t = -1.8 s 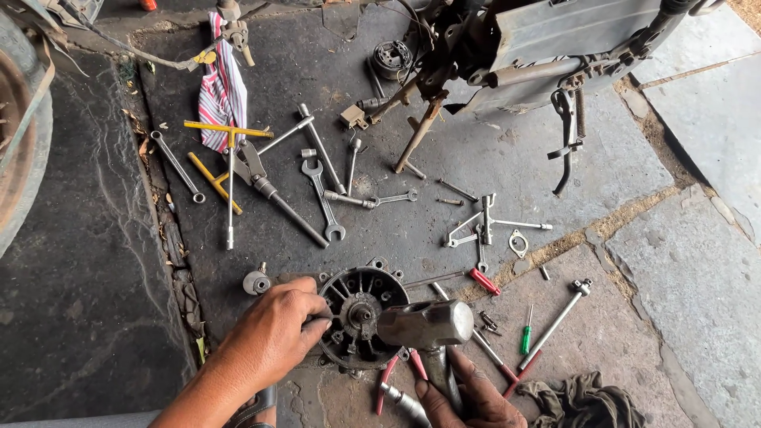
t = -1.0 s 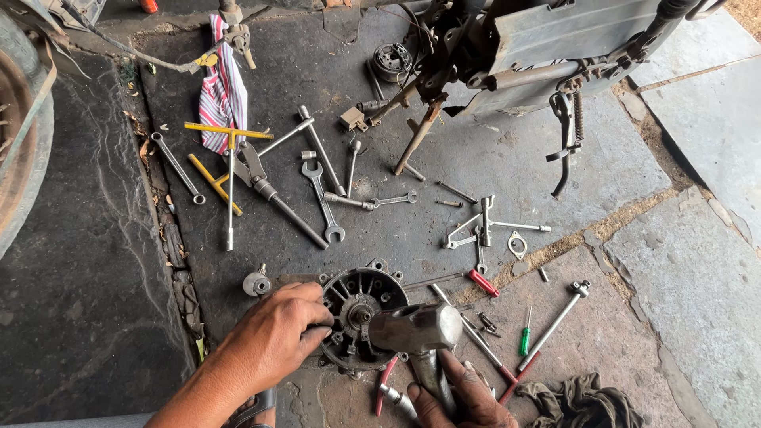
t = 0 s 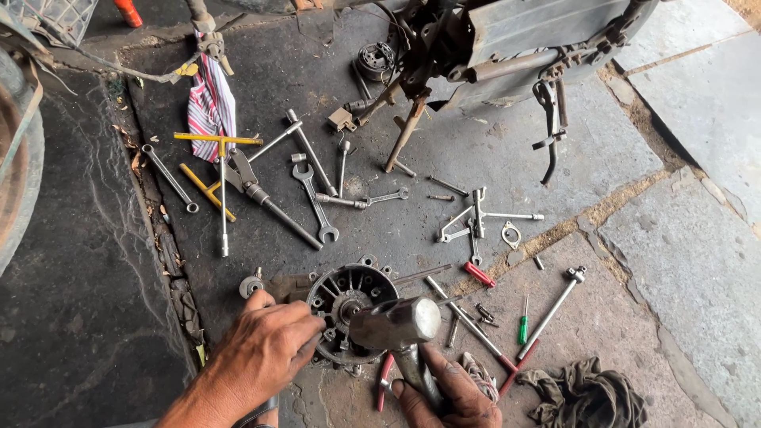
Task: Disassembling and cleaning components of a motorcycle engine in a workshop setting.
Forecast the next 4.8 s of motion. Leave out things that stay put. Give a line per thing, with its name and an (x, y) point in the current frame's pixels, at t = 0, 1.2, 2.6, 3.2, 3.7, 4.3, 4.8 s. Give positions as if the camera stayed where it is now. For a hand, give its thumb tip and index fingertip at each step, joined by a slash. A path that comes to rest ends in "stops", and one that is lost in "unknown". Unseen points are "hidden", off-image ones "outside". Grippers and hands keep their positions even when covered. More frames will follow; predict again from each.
steel sledge hammer: (397, 326) (378, 333) (359, 333) (352, 342) (350, 342) (348, 338) (362, 330)
left hand: (316, 348)/(320, 328) (324, 335)/(334, 320) (314, 333)/(330, 320) (311, 336)/(329, 329) (306, 332)/(325, 322) (308, 332)/(327, 317) (323, 335)/(327, 322)
right hand: (400, 385)/(423, 348) (391, 386)/(404, 347) (375, 378)/(381, 333) (373, 380)/(377, 346) (382, 380)/(378, 344) (377, 376)/(376, 341) (377, 374)/(386, 338)

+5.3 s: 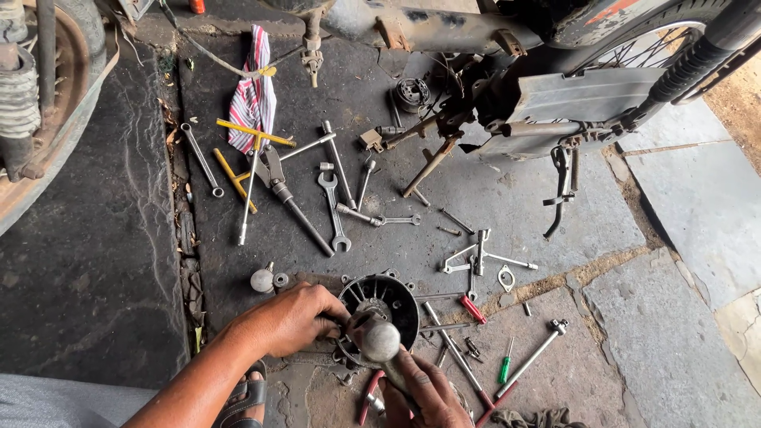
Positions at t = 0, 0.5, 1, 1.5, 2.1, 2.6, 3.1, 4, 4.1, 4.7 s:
steel sledge hammer: (376, 338) (377, 337) (371, 336) (369, 335) (370, 336) (365, 345) (364, 352) (409, 349) (407, 349) (390, 348)
right hand: (383, 382)/(397, 346) (384, 380)/(398, 350) (376, 378)/(389, 341) (374, 378)/(389, 341) (382, 378)/(392, 348) (383, 378)/(395, 348) (379, 381)/(393, 355) (420, 400)/(433, 371) (417, 399)/(432, 368) (396, 398)/(412, 360)

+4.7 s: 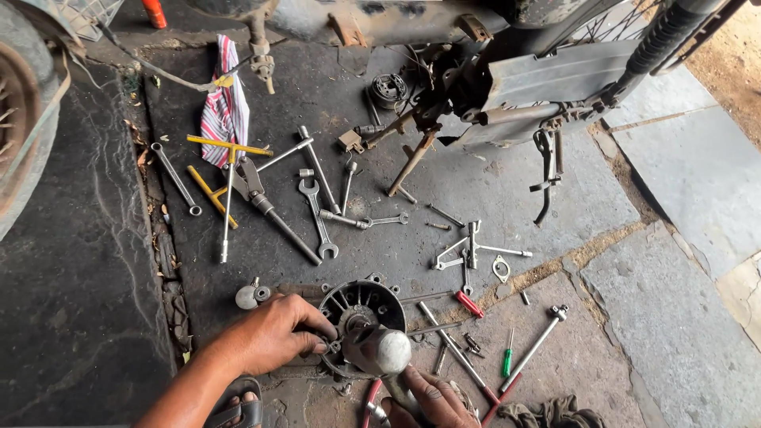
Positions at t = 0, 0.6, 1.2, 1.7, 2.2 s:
steel sledge hammer: (380, 351) (437, 325) (438, 389) outside outside
left hand: (323, 348)/(336, 334) (319, 340)/(331, 334) (321, 350)/(311, 341) (320, 325)/(313, 329) (327, 297)/(320, 286)
right hand: (391, 401)/(404, 361) (432, 380)/(455, 353) (423, 408)/(430, 407) unknown

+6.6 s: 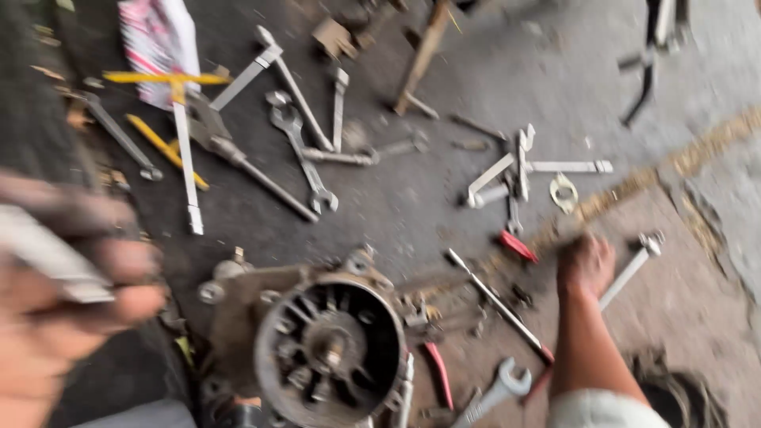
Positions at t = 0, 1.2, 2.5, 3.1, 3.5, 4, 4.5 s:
cylindrical steel impact driver: (404, 392) hidden hidden (408, 372) (433, 376) outside outside
small steel screwdriver bit: (53, 256) outside outside (244, 345) (279, 368) hidden hidden
left hand: outside/(51, 214) outside outside (277, 375)/(275, 353) (286, 405)/(318, 360) (306, 381)/(337, 360) (315, 386)/(341, 361)
right hand: (576, 246)/(574, 248) (322, 407)/(316, 388) (306, 412)/(294, 380) (410, 389)/(428, 380) (419, 380)/(431, 373) outside/(500, 405) (360, 416)/(401, 399)

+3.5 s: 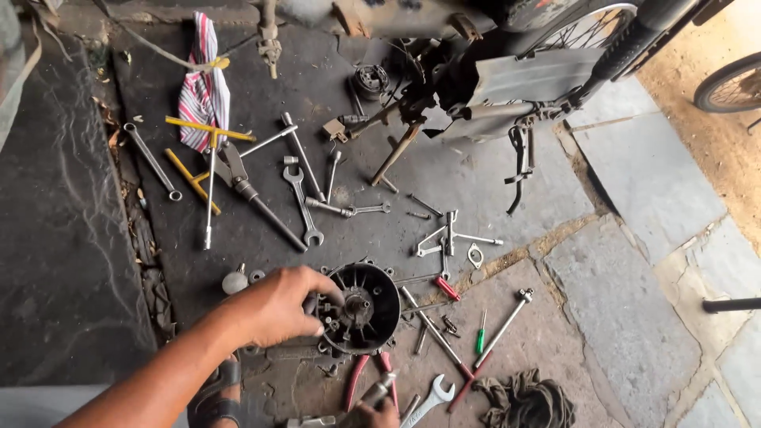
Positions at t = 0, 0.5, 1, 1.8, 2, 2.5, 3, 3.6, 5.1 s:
cylindrical steel impact driver: (373, 396) (444, 346) (401, 332) (419, 317) (412, 322) (399, 324) (398, 323) (388, 318) (400, 300)
left hand: (319, 329)/(339, 300) (319, 329)/(342, 313) (324, 334)/(345, 315) (333, 326)/(344, 306) (334, 323)/(336, 312) (332, 319)/(333, 312) (337, 314)/(335, 306) (319, 307)/(346, 292) (332, 285)/(339, 262)
right hand: (361, 400)/(371, 394) (422, 355)/(458, 327) (376, 329)/(410, 304) (397, 324)/(436, 306) (394, 329)/(429, 310) (379, 331)/(415, 310) (378, 329)/(414, 308) (368, 328)/(405, 299) (381, 317)/(412, 294)

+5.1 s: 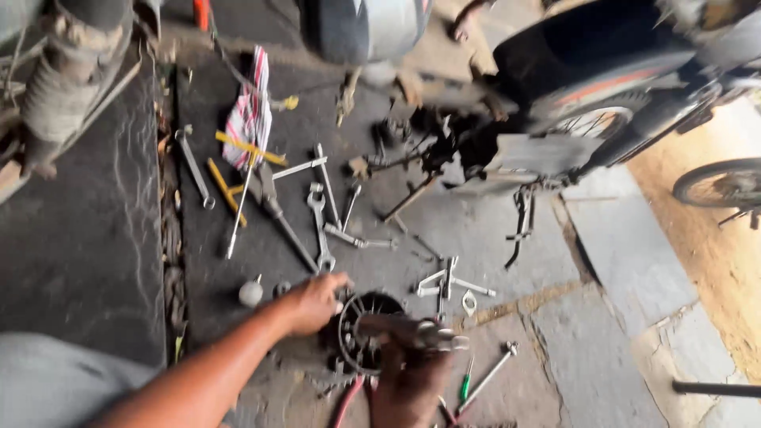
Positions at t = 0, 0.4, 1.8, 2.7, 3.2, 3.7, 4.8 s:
cylindrical steel impact driver: (407, 332) (387, 344) hidden hidden hidden (409, 332) (440, 331)
left hand: (339, 308)/(349, 288) (340, 307)/(347, 287) (343, 302)/(351, 274) (348, 315)/(343, 309) (348, 321)/(345, 311) (347, 319)/(357, 315) (343, 320)/(364, 297)
right hand: (387, 346)/(420, 328) (369, 351)/(402, 330) unknown

